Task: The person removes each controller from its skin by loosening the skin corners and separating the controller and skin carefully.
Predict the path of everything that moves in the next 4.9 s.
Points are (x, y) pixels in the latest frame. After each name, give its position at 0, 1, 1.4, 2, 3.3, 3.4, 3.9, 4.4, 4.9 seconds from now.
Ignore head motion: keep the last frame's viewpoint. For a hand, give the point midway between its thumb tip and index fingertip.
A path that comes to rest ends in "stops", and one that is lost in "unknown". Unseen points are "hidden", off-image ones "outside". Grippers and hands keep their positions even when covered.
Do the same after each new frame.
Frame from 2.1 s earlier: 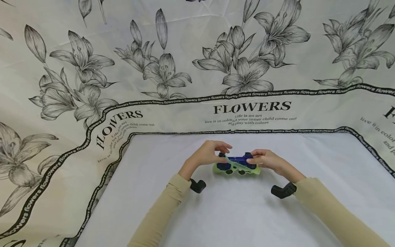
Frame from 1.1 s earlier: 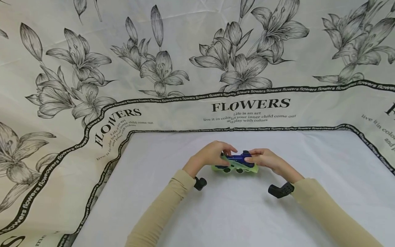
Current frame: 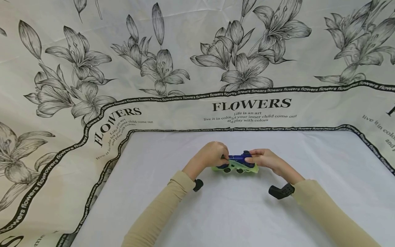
left hand: (234, 161) (233, 161) (235, 168) (237, 170) (235, 168) (235, 167) (230, 169) (225, 165) (226, 165)

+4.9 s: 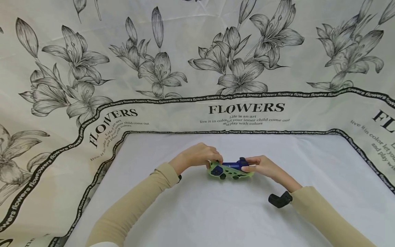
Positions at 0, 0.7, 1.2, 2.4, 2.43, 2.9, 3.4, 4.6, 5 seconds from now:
left hand: (222, 166) (219, 162) (216, 166) (215, 171) (215, 171) (213, 171) (213, 173) (214, 168) (215, 170)

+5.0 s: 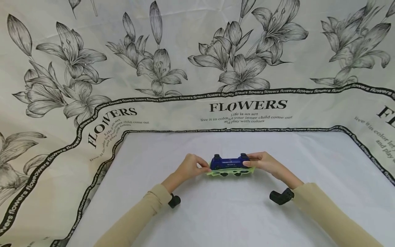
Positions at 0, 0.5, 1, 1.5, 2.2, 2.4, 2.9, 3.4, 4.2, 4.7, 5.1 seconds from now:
left hand: (217, 169) (217, 167) (218, 162) (221, 157) (224, 155) stops

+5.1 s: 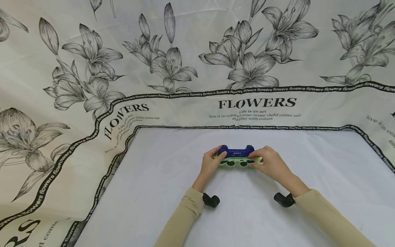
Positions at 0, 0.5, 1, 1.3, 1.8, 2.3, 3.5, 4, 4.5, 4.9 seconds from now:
right hand: (255, 161) (255, 162) (255, 160) (253, 163) (252, 163) (252, 166) (255, 168) stops

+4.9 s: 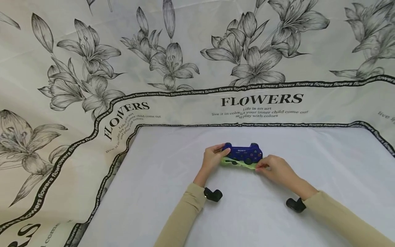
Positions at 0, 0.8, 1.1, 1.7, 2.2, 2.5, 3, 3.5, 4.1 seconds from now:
left hand: (234, 146) (233, 146) (233, 147) (233, 148) (233, 152) (237, 160) stops
right hand: (262, 169) (264, 155) (262, 147) stops

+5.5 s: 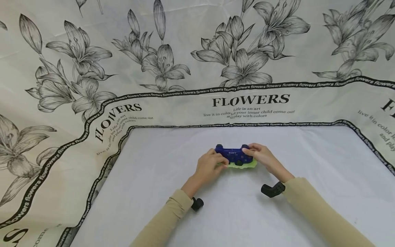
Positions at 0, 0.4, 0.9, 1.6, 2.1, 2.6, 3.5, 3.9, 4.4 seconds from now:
left hand: (234, 165) (231, 166) (235, 166) (236, 158) (233, 159) (232, 164) (228, 170) (228, 170) (225, 169)

